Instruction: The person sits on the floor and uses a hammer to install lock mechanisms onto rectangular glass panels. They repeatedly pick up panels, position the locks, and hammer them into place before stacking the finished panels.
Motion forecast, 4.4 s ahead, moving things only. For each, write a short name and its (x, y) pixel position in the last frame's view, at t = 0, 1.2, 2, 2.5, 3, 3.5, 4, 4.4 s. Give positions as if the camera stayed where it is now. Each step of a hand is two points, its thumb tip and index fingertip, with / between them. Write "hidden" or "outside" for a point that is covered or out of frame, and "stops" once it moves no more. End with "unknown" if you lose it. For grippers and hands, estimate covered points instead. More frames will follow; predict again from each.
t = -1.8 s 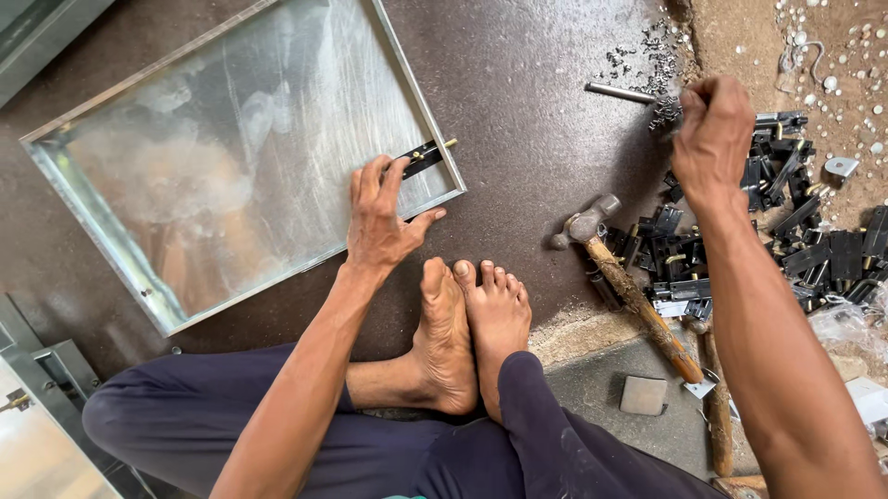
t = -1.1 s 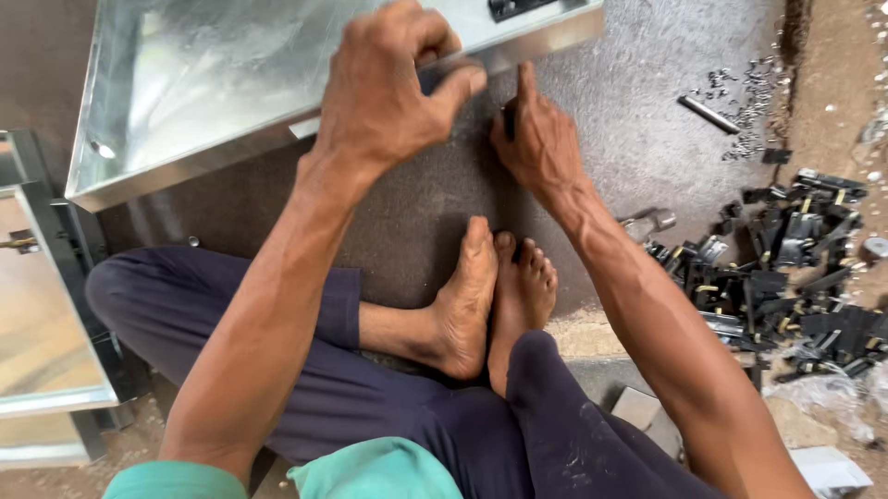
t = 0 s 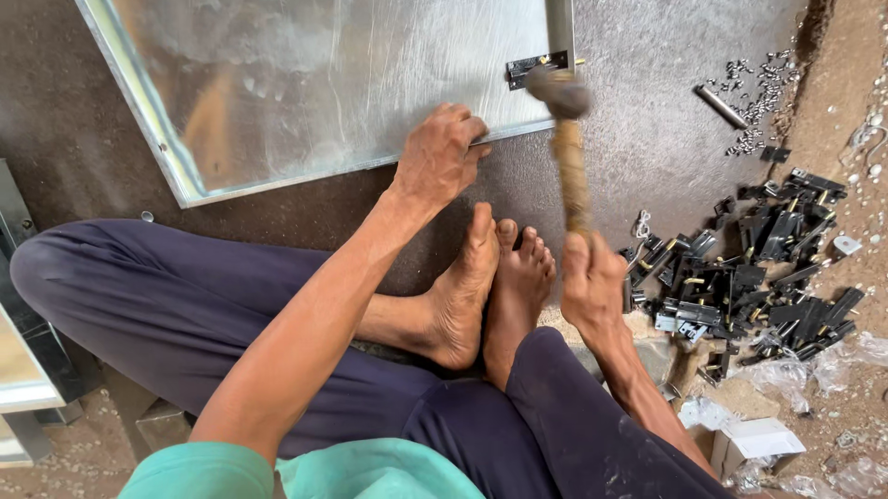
shiny rectangular metal tray panel: (333, 62) (329, 26) (329, 26) (329, 26) (329, 26) outside outside outside
wooden-handled ball-peen hammer: (570, 166) (719, 247) (583, 190) (624, 171) (573, 181) (630, 253) (618, 268) (618, 268)
black latch with brass bolt: (536, 69) (536, 69) (536, 69) (536, 69) (536, 69) (545, 57) outside outside
thin steel punch rod: (720, 105) (629, 70) (509, 51) outside outside (574, 277) stops
left hand: (484, 156)/(479, 143) (618, 86)/(634, 82) (511, 51)/(508, 44) (515, 74)/(489, 15) (521, 65)/outside (526, 57)/(496, 31) outside (181, 101)/(179, 80)
right hand: (576, 245)/(573, 263) (677, 311)/(643, 320) (582, 247)/(577, 263) (614, 244)/(596, 254) (583, 244)/(579, 271) (632, 303)/(647, 313) (504, 166)/(545, 112) (513, 140)/(491, 116)

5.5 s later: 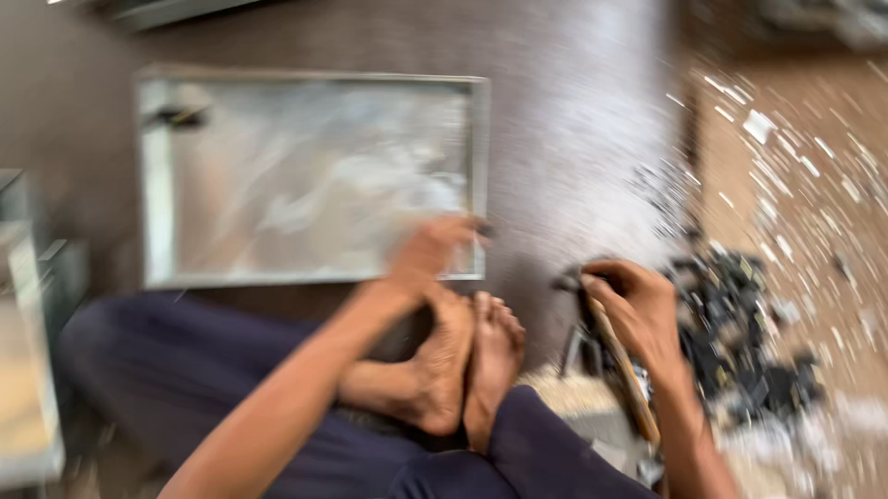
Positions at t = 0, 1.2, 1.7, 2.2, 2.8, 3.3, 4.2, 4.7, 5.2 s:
shiny rectangular metal tray panel: (314, 180) (418, 152) stops
wooden-handled ball-peen hammer: (613, 349) (613, 349) (613, 349) (613, 349) (613, 349) (653, 358) (608, 204) (812, 246) (746, 293)
black latch with brass bolt: (176, 118) (316, 86) stops
black latch with brass bolt: (479, 227) (525, 155) (523, 153) (533, 150) (551, 156) (551, 147) (553, 163) (570, 150) (570, 150)
left hand: (463, 238)/(483, 227) (523, 153)/(527, 137) (516, 156)/(521, 149) (523, 157)/(523, 143) (541, 154)/(541, 140) (552, 161)/(529, 151) (540, 160)/(531, 156) (595, 226)/(597, 217) (612, 183)/(621, 183)
right hand: (588, 289)/(593, 277) (718, 221)/(717, 225) (644, 196)/(644, 192) (579, 145)/(590, 123) (569, 157)/(577, 164) (642, 379)/(679, 374) (601, 243)/(604, 269) (775, 306)/(750, 333) (718, 346)/(702, 365)

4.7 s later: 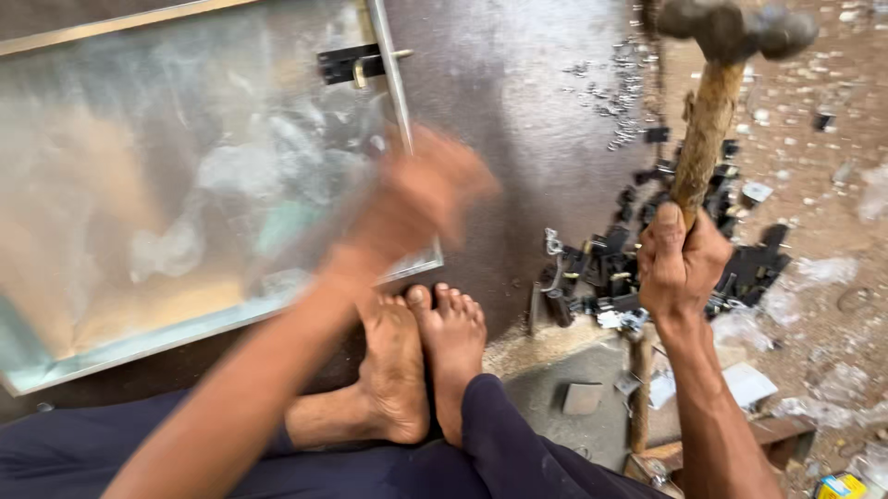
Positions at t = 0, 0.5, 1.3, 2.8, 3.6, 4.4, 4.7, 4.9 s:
shiny rectangular metal tray panel: (187, 173) (187, 173) (187, 173) (187, 173) (187, 173) (234, 171) (196, 191) (143, 133)
wooden-handled ball-peen hammer: (705, 132) (644, 194) (515, 98) (586, 125) (521, 178) (636, 284) stops
black latch with brass bolt: (352, 64) (352, 64) (352, 64) (352, 64) (352, 64) (420, 64) (376, 110) (357, 78)
short dark metal cylinder: (558, 308) (558, 308) (426, 53) (416, 37) (412, 19) (546, 171) stops
left hand: (474, 174)/(472, 164) (476, 113)/(488, 108) (422, 49)/(425, 32) (409, 44)/(412, 10) (419, 39)/(416, 15) (338, 257)/(320, 245) (282, 269)/(262, 263) (172, 136)/(147, 146)
right hand: (678, 208)/(661, 236) (634, 255)/(624, 276) (557, 163)/(560, 202) (608, 211)/(590, 238) (544, 222)/(549, 237) (648, 114)/(652, 113) (550, 142)/(540, 133) (423, 63)/(421, 56)

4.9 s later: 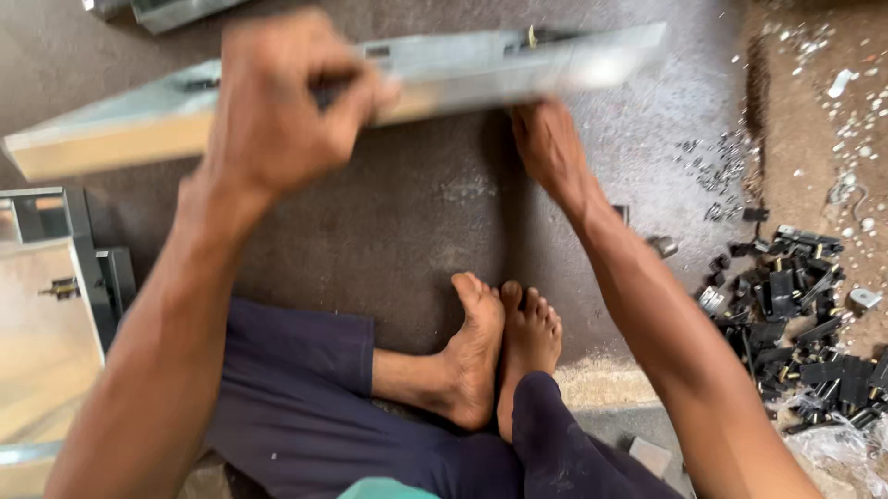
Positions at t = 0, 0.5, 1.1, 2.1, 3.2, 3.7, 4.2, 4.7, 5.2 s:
shiny rectangular metal tray panel: (375, 90) (377, 148) (381, 146) (381, 146) (381, 146) (381, 146) (381, 146) (369, 141) (304, 210)
wooden-handled ball-peen hammer: (669, 263) (633, 274) (650, 239) (556, 118) (562, 123) (689, 131) (542, 140) (630, 153) (518, 185)
black latch with brass bolt: (201, 85) (244, 116) (257, 124) (257, 124) (257, 124) (257, 124) (257, 124) (233, 103) (157, 166)
black latch with brass bolt: (538, 42) (495, 73) (507, 77) (507, 77) (507, 77) (507, 77) (507, 77) (507, 47) (381, 162)
left hand: (384, 99)/(365, 105) (434, 254)/(423, 256) (443, 221)/(436, 217) (512, 102)/(481, 68) (513, 91)/(483, 59) (514, 98)/(488, 50) (511, 100)/(483, 49) (522, 81)/(493, 52) (348, 254)/(350, 250)
right hand: (522, 119)/(522, 114) (641, 305)/(676, 286) (665, 326)/(674, 308) (581, 221)/(582, 254) (586, 222)/(584, 254) (626, 207)/(611, 233) (596, 226)/(586, 246) (647, 229)/(667, 232) (469, 262)/(454, 248)

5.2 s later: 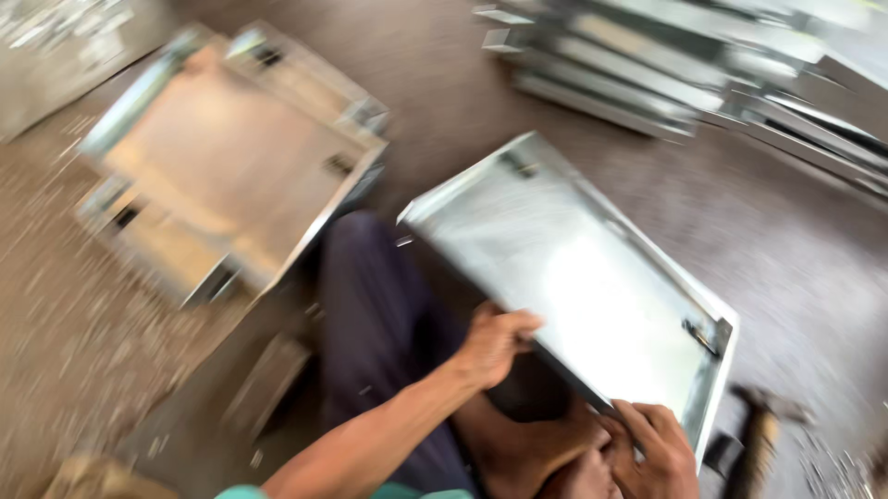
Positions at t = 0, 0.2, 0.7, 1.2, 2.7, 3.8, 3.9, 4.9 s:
shiny rectangular metal tray panel: (576, 284) (460, 176) (250, 121) (263, 124) hidden hidden hidden hidden
wooden-handled ball-peen hammer: (760, 444) (760, 444) (760, 444) (760, 444) outside outside stops
black latch with brass bolt: (520, 164) (379, 164) (153, 164) (164, 166) hidden hidden hidden hidden
black latch with brass bolt: (705, 337) (618, 162) hidden hidden hidden hidden hidden hidden
black latch with brass bolt: hidden hidden hidden hidden hidden outside outside (617, 344)
left hand: (534, 319)/(531, 313) (394, 249)/(397, 240) (303, 140)/(328, 152) (369, 183)/(353, 186) unknown
right hand: (612, 418)/(610, 396) (631, 383)/(642, 370) (596, 378)/(599, 361) (586, 376)/(584, 359) outside outside outside outside

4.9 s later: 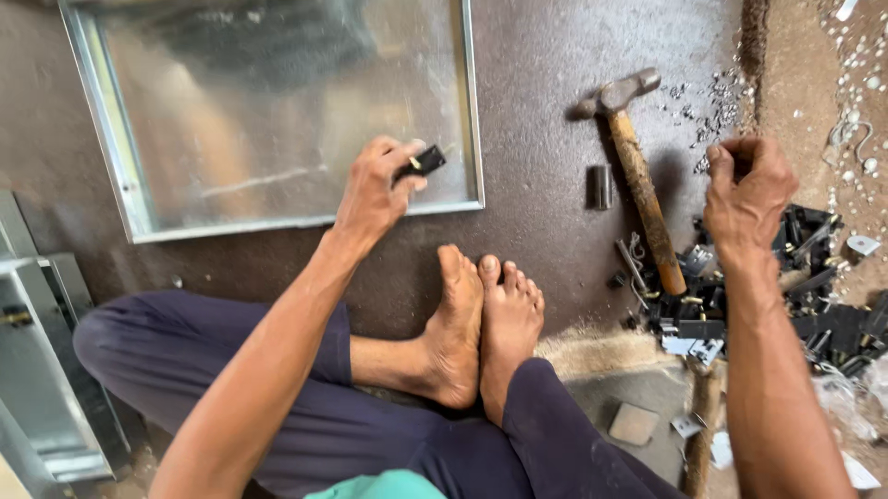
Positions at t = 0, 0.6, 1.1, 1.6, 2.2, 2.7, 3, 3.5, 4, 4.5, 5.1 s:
wooden-handled ball-peen hammer: (638, 180) (638, 180) (638, 180) (638, 180) (592, 199) (560, 183) (651, 170) (776, 279) (694, 171) (592, 173) (687, 302)
black latch with brass bolt: (420, 162) (455, 158) (457, 155) (482, 149) stops
thin steel punch rod: (631, 266) (631, 266) (631, 266) (631, 266) (631, 266) (631, 266) (605, 238) (555, 186) (497, 127) (499, 118) (632, 253)
short dark metal cylinder: (599, 187) (599, 187) (599, 187) (599, 187) (599, 187) (599, 187) (599, 187) (599, 187) (599, 187) (607, 188) (617, 190)
left hand: (422, 188)/(421, 148) (453, 166)/(455, 154) (458, 171)/(454, 154) (478, 164)/(473, 148) (479, 160)/(472, 150) (479, 152)/(468, 152) (492, 162)/(490, 155) (589, 213)/(620, 200) (492, 132)/(502, 124) (492, 135)/(500, 118) (610, 183)/(619, 177)
right hand: (717, 149)/(721, 153) (503, 147)/(504, 129) (480, 164)/(489, 168) (543, 157)/(552, 154) (600, 265)/(595, 272) (551, 247)/(556, 271) (622, 254)/(610, 279) (714, 336)/(681, 354) (660, 283)/(638, 301) (592, 252)/(596, 263) (669, 362)/(652, 390)

